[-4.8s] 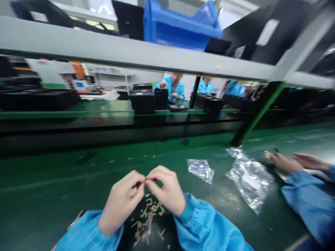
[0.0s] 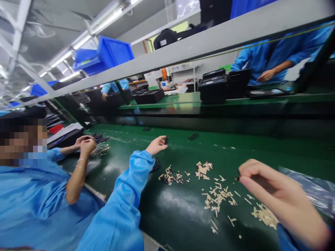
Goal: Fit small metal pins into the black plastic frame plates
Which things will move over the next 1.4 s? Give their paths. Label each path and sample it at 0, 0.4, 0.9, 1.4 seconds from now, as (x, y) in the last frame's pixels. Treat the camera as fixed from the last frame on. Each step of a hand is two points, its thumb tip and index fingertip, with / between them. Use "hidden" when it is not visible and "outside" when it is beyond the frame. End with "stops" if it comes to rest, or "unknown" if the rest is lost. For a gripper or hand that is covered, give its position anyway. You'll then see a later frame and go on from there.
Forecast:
small dark metal pin: (238, 177) (238, 159) (234, 159) (239, 161)
black plastic frame plate: (166, 140) (217, 149) (221, 160) (229, 170)
left hand: (170, 143)/(170, 138) (221, 152)/(216, 149) (221, 164)/(216, 160) (228, 179)/(223, 177)
right hand: (243, 177)/(247, 183) (241, 161)/(242, 167) (238, 164)/(239, 167) (241, 165)/(243, 169)

